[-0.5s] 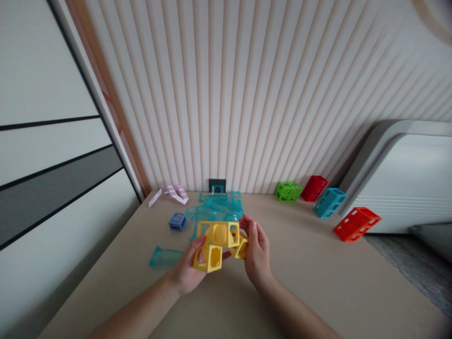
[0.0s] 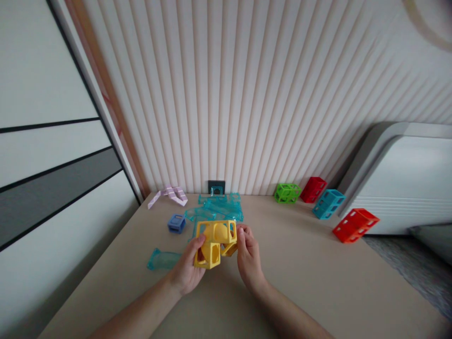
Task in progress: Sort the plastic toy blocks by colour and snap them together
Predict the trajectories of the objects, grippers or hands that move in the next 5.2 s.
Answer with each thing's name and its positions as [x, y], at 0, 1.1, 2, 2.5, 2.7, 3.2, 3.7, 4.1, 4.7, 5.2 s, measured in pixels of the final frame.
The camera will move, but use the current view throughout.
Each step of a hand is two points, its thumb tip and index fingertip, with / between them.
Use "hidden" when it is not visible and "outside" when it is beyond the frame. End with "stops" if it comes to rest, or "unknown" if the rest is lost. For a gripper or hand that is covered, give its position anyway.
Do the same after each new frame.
yellow block assembly: [215, 241] [204, 224] [217, 239] [212, 238] stops
left hand: [207, 234]/[215, 232] [199, 224]/[205, 217] [217, 242]/[215, 226] [215, 239]/[213, 225] [215, 240]/[213, 225] [210, 242]/[214, 226] [217, 243]/[210, 222] stops
right hand: [239, 229]/[230, 239] [226, 239]/[227, 218] [223, 239]/[223, 230] [221, 240]/[218, 237] [222, 242]/[218, 238] [229, 246]/[218, 238] [226, 238]/[218, 232] stops

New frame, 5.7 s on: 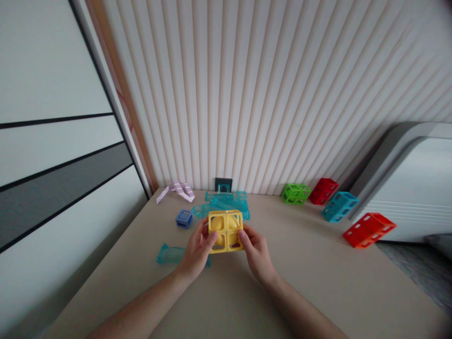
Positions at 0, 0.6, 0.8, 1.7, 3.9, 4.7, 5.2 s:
yellow block assembly: [225, 232] [228, 230] [226, 232] [224, 230] [306, 208] stops
left hand: [219, 230]/[218, 216] [217, 228]/[219, 221] [215, 226]/[218, 220] [216, 234]/[216, 218] [226, 252]/[236, 248] [188, 220]/[184, 213] [180, 221]/[181, 214]
right hand: [240, 230]/[230, 226] [244, 226]/[233, 226] [240, 230]/[229, 229] [238, 238]/[229, 222] [295, 210]/[319, 207] [278, 218]/[278, 207] [273, 220]/[267, 221]

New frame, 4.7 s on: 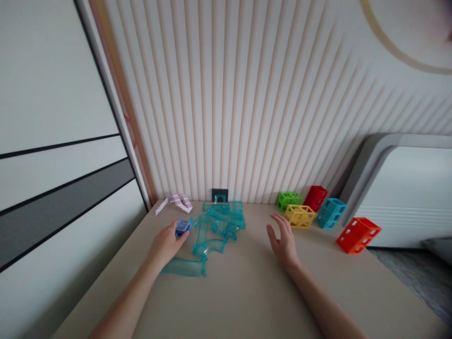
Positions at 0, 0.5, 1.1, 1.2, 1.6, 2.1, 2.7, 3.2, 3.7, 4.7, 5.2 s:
small blue block: [182, 228] [177, 230] [174, 223] [179, 227] [210, 246] [229, 253] [233, 251] [355, 255] [383, 275] [377, 270] [377, 270]
left hand: [185, 230]/[182, 224] [177, 232]/[179, 225] [173, 224]/[176, 216] [177, 228]/[182, 219] [211, 248]/[210, 230] [224, 264]/[231, 237] [226, 262]/[238, 247] [222, 261]/[235, 242] [221, 260]/[234, 242] [215, 260]/[225, 247] [181, 224]/[182, 220]
right hand: [270, 225]/[270, 215] [266, 228]/[261, 229] [265, 229]/[261, 231] [264, 229]/[260, 230] [235, 263]/[229, 244] [233, 264]/[229, 245] [233, 268]/[231, 239] [346, 259]/[357, 246] [369, 269]/[387, 266] [237, 226]/[234, 216] [239, 227]/[235, 224]

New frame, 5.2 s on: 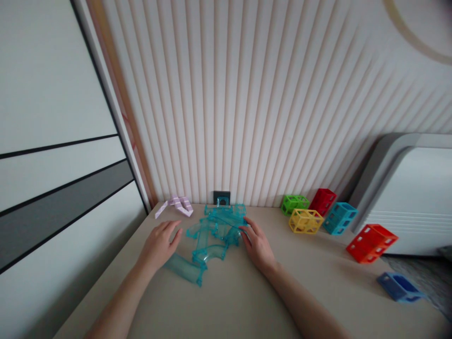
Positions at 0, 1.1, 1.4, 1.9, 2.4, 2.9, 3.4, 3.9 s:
clear teal wavy tube half: [184, 269] [184, 269] [184, 269] [184, 269] [184, 269] [184, 269] [178, 269] [173, 294]
clear teal wavy tube half: [230, 221] [234, 221] [235, 221] [237, 218] [233, 226] [240, 221] stops
left hand: [181, 229]/[183, 224] [192, 241]/[198, 232] [194, 241]/[195, 239] [192, 240]/[194, 244] [195, 240]/[195, 242] [187, 236]/[189, 226] [165, 270]/[175, 254] [168, 282]/[175, 262]
right hand: [243, 233]/[238, 229] [254, 223]/[250, 223] [256, 222]/[252, 224] [260, 220]/[256, 222] [253, 223]/[247, 226] [263, 220]/[254, 225] stops

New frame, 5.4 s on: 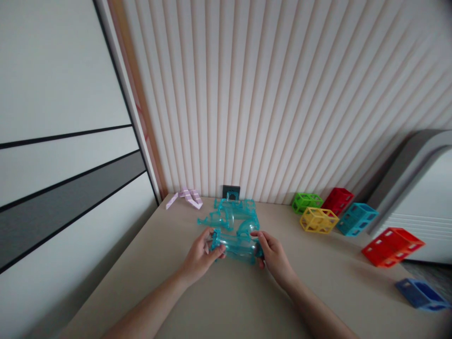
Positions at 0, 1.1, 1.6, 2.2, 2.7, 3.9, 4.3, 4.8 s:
clear teal wavy tube half: [232, 249] [233, 241] [231, 242] [234, 246] [237, 257] [231, 244] [234, 239] [239, 234]
clear teal wavy tube half: [240, 240] [238, 231] [244, 225] [261, 217] [248, 236] [234, 234] [237, 233] [240, 229]
left hand: [225, 245]/[221, 239] [221, 237]/[219, 232] [216, 235]/[215, 230] [211, 236]/[214, 223] [221, 247]/[219, 222] [207, 230]/[213, 226] [212, 234]/[217, 225] [217, 237]/[217, 223]
right hand: [257, 232]/[250, 235] [251, 242]/[245, 233] [262, 235]/[258, 225] [274, 224]/[275, 222] [274, 226]/[267, 238] [251, 254]/[251, 224] [255, 241]/[252, 224] [263, 233]/[259, 223]

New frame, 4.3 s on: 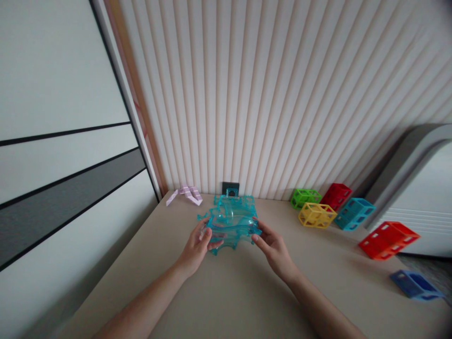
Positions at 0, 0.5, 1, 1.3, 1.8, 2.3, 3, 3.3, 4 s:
clear teal wavy tube half: [232, 233] [236, 227] stops
left hand: [211, 228]/[217, 220] [216, 231]/[216, 218] [215, 230]/[216, 220] [215, 231]/[218, 221] [220, 233]/[221, 225] [222, 237]/[222, 225] [220, 235]/[220, 225] stops
right hand: [253, 235]/[251, 219] [261, 226]/[257, 218] [257, 230]/[251, 221] [259, 229]/[253, 221] [262, 226]/[254, 219] [265, 224]/[257, 221] [262, 227]/[255, 220] [262, 228]/[255, 219] [257, 232]/[257, 214]

